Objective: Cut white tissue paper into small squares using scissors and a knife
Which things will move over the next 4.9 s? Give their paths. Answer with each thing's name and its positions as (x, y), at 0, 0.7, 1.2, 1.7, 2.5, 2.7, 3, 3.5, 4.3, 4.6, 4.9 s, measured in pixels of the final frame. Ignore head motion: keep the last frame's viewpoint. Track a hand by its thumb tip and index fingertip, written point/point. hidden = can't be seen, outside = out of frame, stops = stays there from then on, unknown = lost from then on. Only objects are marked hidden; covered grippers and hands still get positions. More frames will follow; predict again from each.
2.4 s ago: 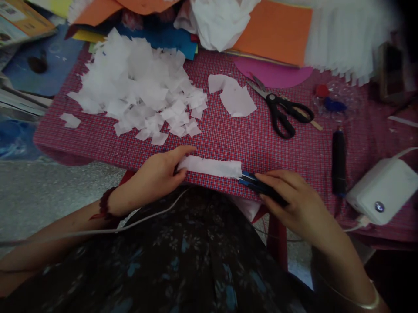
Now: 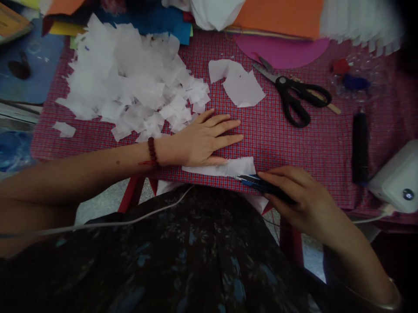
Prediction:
blue and black utility knife: (266, 187) (272, 187) (266, 187) (261, 188) (259, 186) (257, 185) (255, 187) (254, 208) (293, 212) (296, 205) (292, 197)
white tissue strip: (221, 168) (221, 169) (220, 168) (221, 170) (217, 168) (217, 168) (218, 169) (216, 168) (227, 170) (249, 155) (249, 155)
left hand: (228, 164)/(243, 139) (228, 164)/(244, 139) (232, 164)/(242, 139) (245, 163)/(261, 143) (237, 169)/(257, 150) (240, 167)/(258, 151) (238, 165)/(257, 150) (240, 165)/(258, 148) (239, 170)/(232, 170) (261, 152)/(264, 150) (254, 153)/(260, 145)
right hand: (267, 192)/(255, 175) (276, 192)/(262, 176) (268, 191)/(254, 176) (266, 196)/(253, 180) (261, 191)/(250, 177) (259, 190)/(246, 176) (258, 192)/(244, 177) (263, 221)/(255, 203) (295, 224)/(295, 205) (303, 218)/(299, 198) (301, 211)/(293, 190)

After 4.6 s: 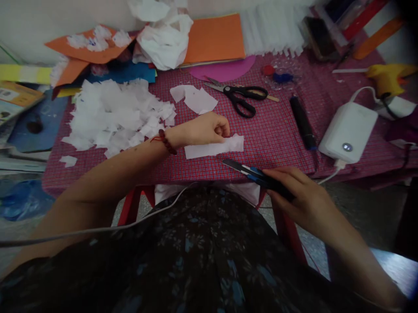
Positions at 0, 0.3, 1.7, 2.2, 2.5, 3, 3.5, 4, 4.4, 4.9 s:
blue and black utility knife: (261, 178) (257, 173) (266, 166) (237, 155) (233, 155) (236, 154) (233, 163) (241, 163) (234, 159) (225, 156)
white tissue strip: (215, 148) (216, 148) (214, 144) (213, 145) (222, 146) (221, 147) (227, 153) stops
left hand: (223, 143)/(226, 141) (217, 145)/(222, 138) (207, 156)/(210, 160) (210, 164)/(215, 164) (216, 138)/(220, 138) (215, 138)/(216, 135) (220, 145)/(232, 130) (220, 133)/(228, 129) (221, 137)/(230, 128) (222, 137)/(230, 129)
right hand: (271, 188)/(260, 171) (268, 183)/(254, 166) (272, 177)/(266, 160) (245, 162)/(237, 150) (242, 160)/(231, 148) (241, 162)/(230, 149) (241, 170)/(230, 156) (247, 171)/(237, 155) (240, 165)/(230, 153) (229, 161)/(217, 149)

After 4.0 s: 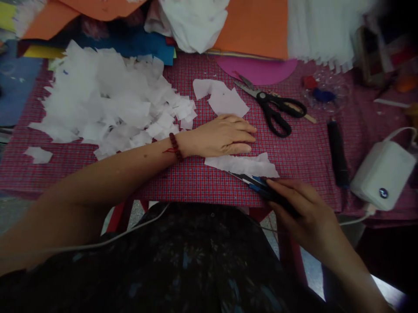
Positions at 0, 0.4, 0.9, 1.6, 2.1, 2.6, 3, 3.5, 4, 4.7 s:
blue and black utility knife: (268, 191) (260, 185) (250, 180) (241, 206) (313, 187) (257, 205) (324, 166) (304, 172) (308, 181) (308, 181)
white tissue strip: (242, 165) (244, 165) (242, 164) (241, 161) (237, 160) (266, 134) stops
wide white tissue piece: (224, 98) (224, 98) (224, 98) (224, 98) (224, 98) (225, 103) (230, 89) (224, 169) (217, 180) (215, 182)
left hand: (251, 152)/(255, 144) (249, 155)/(258, 144) (249, 156)/(257, 145) (245, 152)/(255, 145) (225, 152)/(225, 156) (210, 92)/(225, 72) (218, 108)/(214, 108) (201, 188)/(225, 167) (202, 196)/(205, 195) (187, 181)/(181, 190)
right hand: (272, 201)/(265, 182) (265, 192)/(257, 177) (253, 186)/(244, 170) (248, 219)/(240, 198) (308, 198)/(311, 178) (269, 216)/(257, 198) (317, 174)/(321, 152) (299, 181)/(302, 161) (239, 187)/(226, 178) (248, 192)/(246, 195)

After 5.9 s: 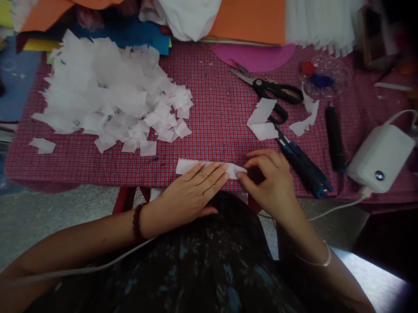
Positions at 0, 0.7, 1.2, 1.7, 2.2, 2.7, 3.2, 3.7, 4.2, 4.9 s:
blue and black utility knife: (303, 165) (303, 165) (293, 158) (335, 181) (288, 190) (284, 192) (280, 188) (279, 189) (285, 199) (283, 194)
white tissue strip: (261, 120) (261, 120) (261, 120) (258, 105) (257, 110) stops
wide white tissue piece: (210, 169) (207, 167) (220, 170) (210, 168) (220, 169) (223, 170) (228, 174) stops
left hand: (220, 211)/(228, 176) (183, 195)/(182, 164) (241, 166)/(236, 164) (250, 126)/(251, 117) (221, 166)/(217, 167) (228, 170)/(233, 163) (242, 164)/(245, 166) (247, 166)/(260, 152) (253, 165)/(261, 153) (242, 168)/(251, 165)
right hand: (242, 170)/(245, 169) (228, 197)/(225, 168) (298, 172)/(302, 152) (332, 197)/(339, 170) (296, 203)/(291, 182) (291, 203)/(284, 182) (288, 198)/(277, 177) (288, 200)/(278, 179) (295, 211)/(288, 189) (292, 205)/(286, 184)

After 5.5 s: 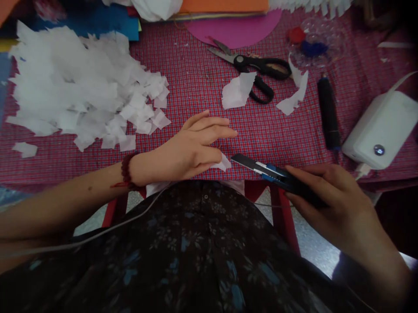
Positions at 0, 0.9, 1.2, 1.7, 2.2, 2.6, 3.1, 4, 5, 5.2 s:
blue and black utility knife: (281, 177) (260, 172) (258, 175) (258, 190) (259, 185) (250, 180) (247, 195) (245, 188) (245, 188) (242, 185)
wide white tissue piece: (219, 163) (208, 163) (204, 166) (209, 167) (198, 164) (198, 164) (199, 163) (201, 165) (197, 158) (193, 158)
left hand: (218, 164)/(219, 168) (226, 146)/(229, 150) (233, 159)/(237, 147) (229, 158)/(247, 138) (226, 158)/(240, 139) (226, 156)/(242, 138) (226, 156)/(242, 138) (226, 166)/(244, 138) (165, 166)/(175, 166) (165, 172)/(170, 174)
right hand: (291, 191)/(285, 165) (266, 180)/(254, 159) (265, 181)/(257, 169) (262, 196)/(258, 181) (261, 191)/(255, 177) (251, 187)/(245, 172) (250, 205)/(249, 190) (243, 195)/(239, 178) stops

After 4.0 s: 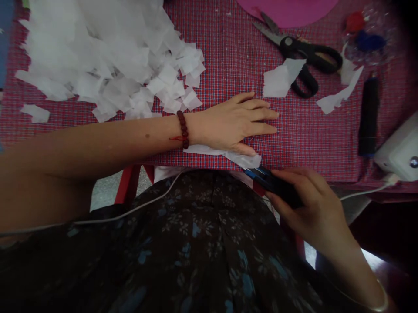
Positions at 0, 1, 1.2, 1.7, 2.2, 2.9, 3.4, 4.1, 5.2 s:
blue and black utility knife: (273, 183) (272, 183) (269, 180) (272, 174) (273, 170) (266, 165) (261, 172) (262, 169) (259, 173)
wide white tissue piece: (223, 155) (224, 148) (221, 147) (226, 150) (225, 150) (228, 150) (229, 152) (225, 149) (228, 150)
left hand: (254, 158)/(277, 131) (192, 150)/(200, 152) (193, 157)/(195, 160) (241, 147)/(253, 127) (240, 143)/(254, 125) (242, 142)/(252, 123) (244, 145)/(260, 123) (230, 140)/(246, 120) (231, 147)/(249, 120)
right hand: (269, 190)/(268, 173) (272, 191)/(271, 175) (270, 188)/(269, 172) (273, 182)/(269, 165) (272, 176)/(269, 160) (266, 170)/(258, 152) (264, 182)/(258, 165) (264, 173)/(256, 158) (261, 178)/(257, 165)

